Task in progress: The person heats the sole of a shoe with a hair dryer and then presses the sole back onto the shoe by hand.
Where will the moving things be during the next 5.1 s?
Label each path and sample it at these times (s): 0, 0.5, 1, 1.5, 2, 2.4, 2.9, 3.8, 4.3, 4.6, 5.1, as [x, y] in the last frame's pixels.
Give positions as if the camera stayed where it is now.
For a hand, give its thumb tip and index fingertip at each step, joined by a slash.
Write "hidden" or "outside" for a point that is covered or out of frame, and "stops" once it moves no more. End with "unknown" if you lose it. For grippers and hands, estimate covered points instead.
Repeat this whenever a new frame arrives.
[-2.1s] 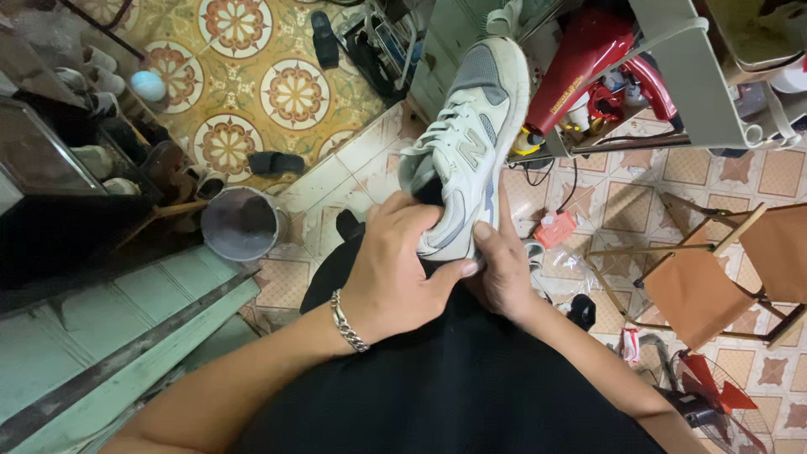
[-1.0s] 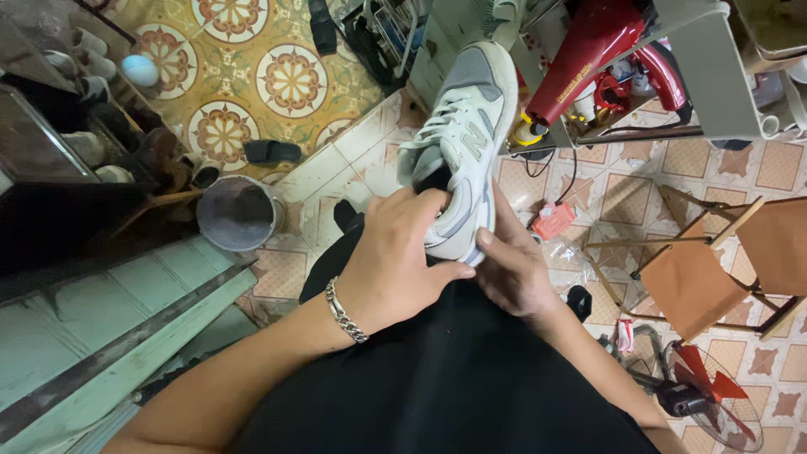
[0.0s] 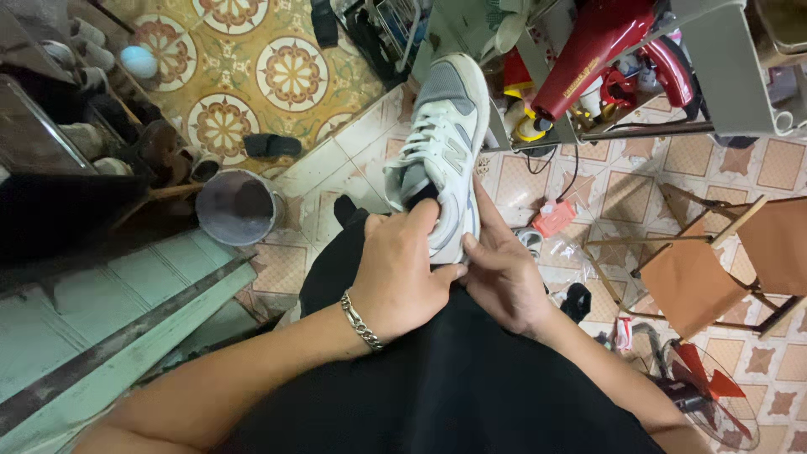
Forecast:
white and grey New Balance sneaker: [441, 155] [447, 155] [432, 144] [443, 135] [438, 125] [436, 121] [433, 132] [414, 128] [420, 153] [406, 193] [386, 216]
left hand: [459, 273]/[439, 221] [453, 271]/[448, 208] [461, 256]/[445, 231] [457, 254]/[450, 224] [450, 245]/[456, 220] [445, 249]/[444, 237] [457, 264]/[462, 220] [449, 241]/[445, 203] [455, 230]/[446, 212] [476, 250]/[456, 228] [461, 258]/[447, 255]
right hand: [464, 231]/[464, 172] [484, 235]/[465, 174] [480, 227]/[477, 171] [468, 251]/[490, 171] [461, 248]/[493, 176] [454, 250]/[490, 179] [483, 249]/[494, 178] [489, 234]/[499, 167] [502, 230]/[501, 178] [491, 249]/[505, 181] [480, 258]/[480, 198]

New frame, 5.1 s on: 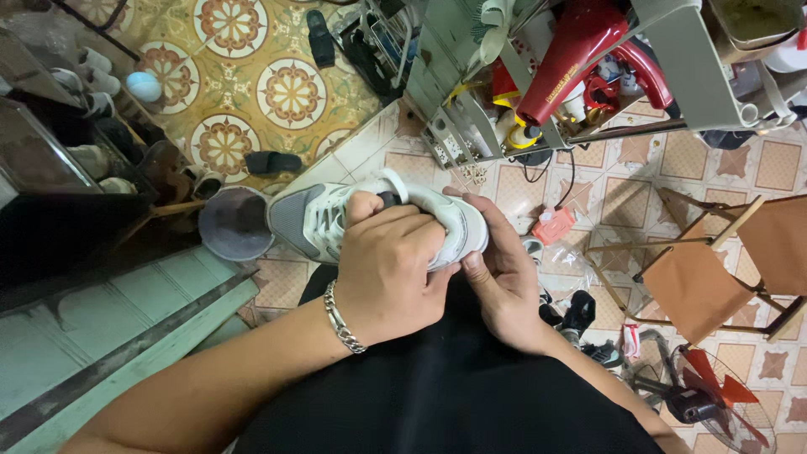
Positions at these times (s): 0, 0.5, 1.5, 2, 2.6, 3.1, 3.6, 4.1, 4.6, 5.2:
white and grey New Balance sneaker: [378, 219] [390, 213] [423, 176] [425, 237] [424, 263] [428, 260] [433, 251] [521, 256] [577, 281] [581, 281]
left hand: [453, 258]/[438, 254] [463, 258]/[435, 244] [445, 251]/[441, 263] [424, 207]/[407, 95] [458, 252]/[438, 161] [468, 250]/[433, 150] [440, 202]/[443, 125] [553, 281]/[559, 174] [603, 285]/[613, 237] [555, 267]/[574, 259]
right hand: [470, 256]/[468, 200] [483, 247]/[482, 180] [533, 207]/[481, 162] [454, 275]/[443, 208] [470, 231]/[468, 194] [477, 239]/[480, 199] [449, 261]/[479, 174] [547, 238]/[558, 152] [594, 308]/[603, 214] [561, 306]/[579, 238]

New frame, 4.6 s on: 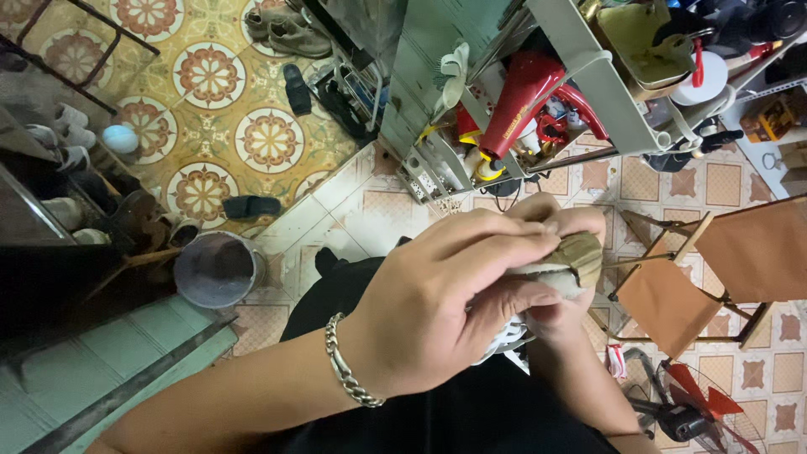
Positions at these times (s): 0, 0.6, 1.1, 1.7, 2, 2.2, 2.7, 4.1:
white and grey New Balance sneaker: [527, 288] [531, 287] [512, 283] [511, 265] [512, 264] [517, 271] [524, 278] [506, 283]
left hand: [543, 285]/[547, 245] [505, 275]/[523, 268] [520, 272]/[532, 226] [515, 291]/[500, 201] [507, 262]/[517, 208] [506, 267]/[518, 225] [517, 290]/[530, 222] [468, 273]/[492, 265]
right hand: [543, 310]/[548, 230] [516, 311]/[530, 252] [525, 292]/[533, 231] [594, 240]/[552, 192] [572, 269]/[551, 218] [558, 287]/[563, 236] [542, 280]/[585, 254] [505, 282]/[516, 247]

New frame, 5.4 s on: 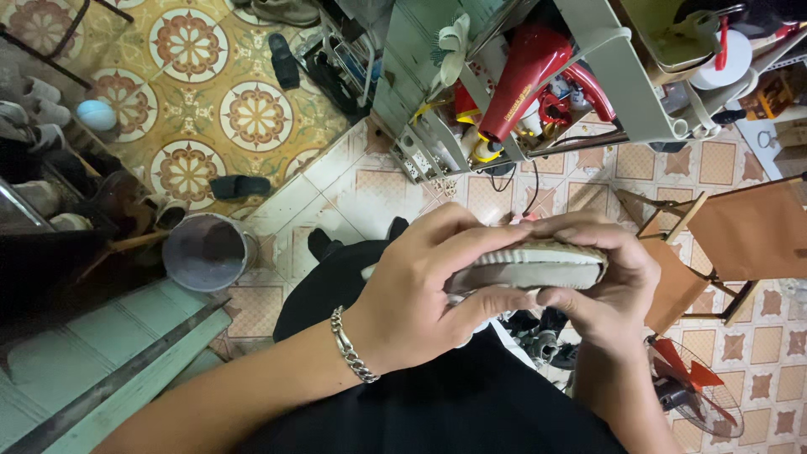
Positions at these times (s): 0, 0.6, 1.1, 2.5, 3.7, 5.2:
white and grey New Balance sneaker: [511, 277] [479, 262] [484, 272] [436, 300] [442, 309] [488, 330]
left hand: [528, 302]/[528, 224] [502, 249]/[492, 199] [526, 279]/[503, 233] [465, 237]/[474, 167] [466, 221]/[478, 185] [528, 269]/[508, 283]
right hand: [549, 303]/[565, 241] [563, 224]/[518, 196] [540, 252]/[520, 227] [460, 223]/[491, 161] [463, 243]/[506, 170] [538, 272]/[569, 236]

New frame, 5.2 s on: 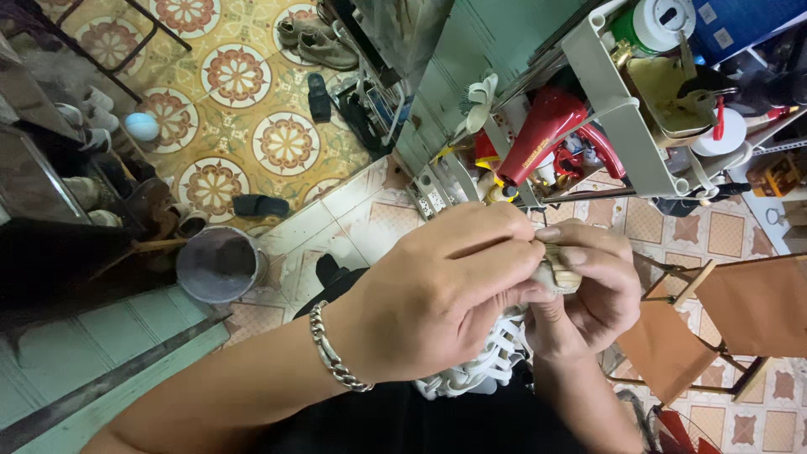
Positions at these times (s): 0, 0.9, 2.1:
white and grey New Balance sneaker: [494, 334] [478, 329] [398, 282]
left hand: [534, 270]/[516, 285] [514, 260]/[480, 281] [422, 189]/[429, 161]
right hand: [541, 291]/[570, 262] [513, 276]/[538, 262] [435, 199]/[450, 173]

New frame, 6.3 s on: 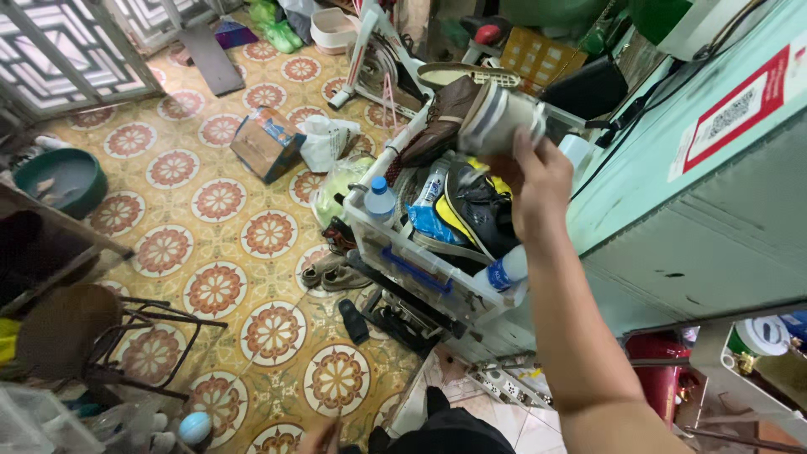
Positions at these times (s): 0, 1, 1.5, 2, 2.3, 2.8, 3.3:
white and grey New Balance sneaker: [502, 122] [493, 428] [577, 451] outside outside outside outside
left hand: [344, 422]/[339, 410] [453, 377]/[476, 353] [521, 398]/[544, 372] outside/[535, 429] outside/[535, 439] outside/[631, 445] outside/[538, 436]
right hand: [526, 137]/[516, 135] outside outside/[587, 442] outside/[698, 441] outside outside outside

